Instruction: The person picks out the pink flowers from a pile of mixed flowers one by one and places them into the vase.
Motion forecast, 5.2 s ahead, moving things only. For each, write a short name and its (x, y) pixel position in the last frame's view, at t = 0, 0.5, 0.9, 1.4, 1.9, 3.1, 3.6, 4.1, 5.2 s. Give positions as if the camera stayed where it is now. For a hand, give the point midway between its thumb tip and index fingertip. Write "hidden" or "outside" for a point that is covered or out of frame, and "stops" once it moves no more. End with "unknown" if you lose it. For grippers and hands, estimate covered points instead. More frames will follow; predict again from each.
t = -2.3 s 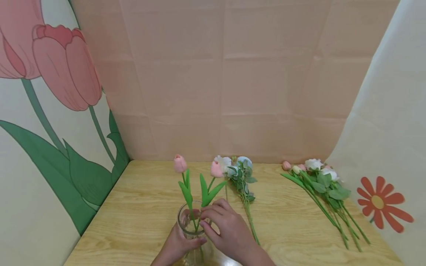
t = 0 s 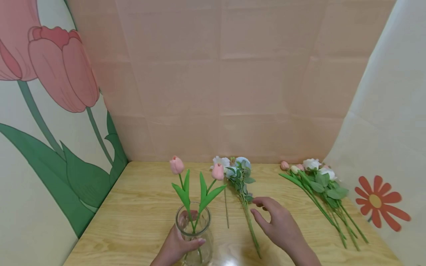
right hand: (263, 207) (276, 205) (284, 205) (293, 205) (304, 204) (330, 203) (336, 203) (338, 205) (342, 213)

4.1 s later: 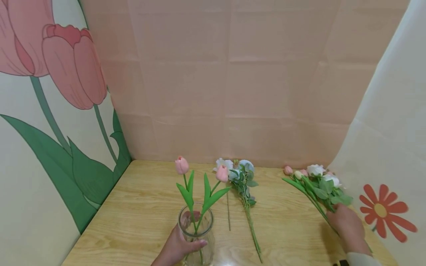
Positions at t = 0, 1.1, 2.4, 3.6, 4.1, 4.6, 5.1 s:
white rose: (330, 195) (331, 195) (331, 190) (295, 188) (286, 188) (277, 191) (271, 193)
right hand: (342, 212) (346, 220) (347, 216) (314, 200) (305, 201) (296, 202) (287, 205)

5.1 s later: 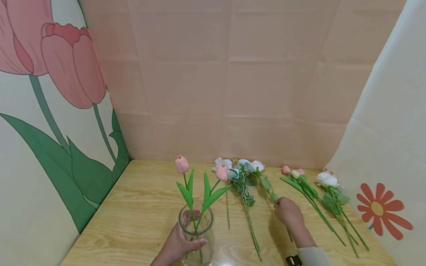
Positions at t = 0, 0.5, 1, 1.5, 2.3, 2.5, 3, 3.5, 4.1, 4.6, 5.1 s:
white rose: (270, 192) (266, 194) (261, 195) (258, 197) stops
right hand: (286, 204) (279, 208) (274, 212) (270, 210) (285, 203) (291, 204) (304, 205) (313, 207) (321, 206) (333, 210) (344, 218)

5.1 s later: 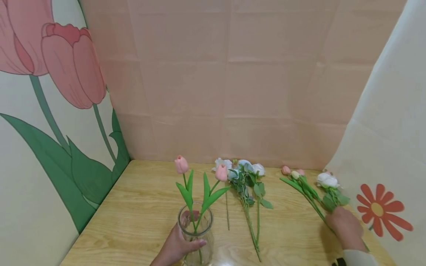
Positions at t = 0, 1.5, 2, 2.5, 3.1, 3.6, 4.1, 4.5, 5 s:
white rose: (337, 204) hidden (341, 207) (334, 198) (323, 191) (312, 191) (297, 191) (284, 191) (279, 191)

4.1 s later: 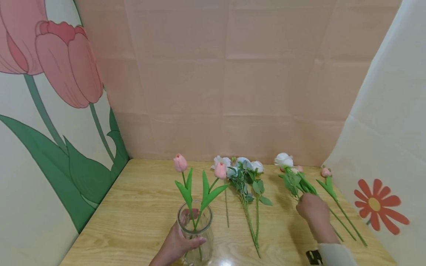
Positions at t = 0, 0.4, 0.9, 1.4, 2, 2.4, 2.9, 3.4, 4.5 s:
white rose: (295, 188) (283, 188) (278, 188) (272, 189) (263, 190) (260, 192) stops

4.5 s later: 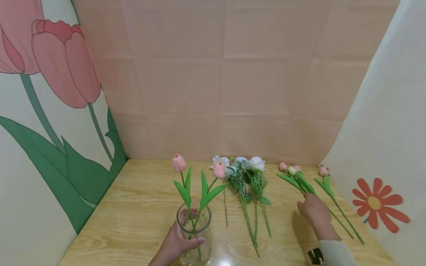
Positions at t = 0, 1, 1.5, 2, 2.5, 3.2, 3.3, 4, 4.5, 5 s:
cream tulip: (315, 194) (315, 194) (315, 194) (315, 194) (315, 194) (316, 193) (316, 193) (314, 188) (307, 181) (297, 182)
right hand: (314, 199) (333, 208) (338, 212) (339, 213) (340, 212) (341, 211) (340, 211) (337, 205) (331, 192) (318, 191)

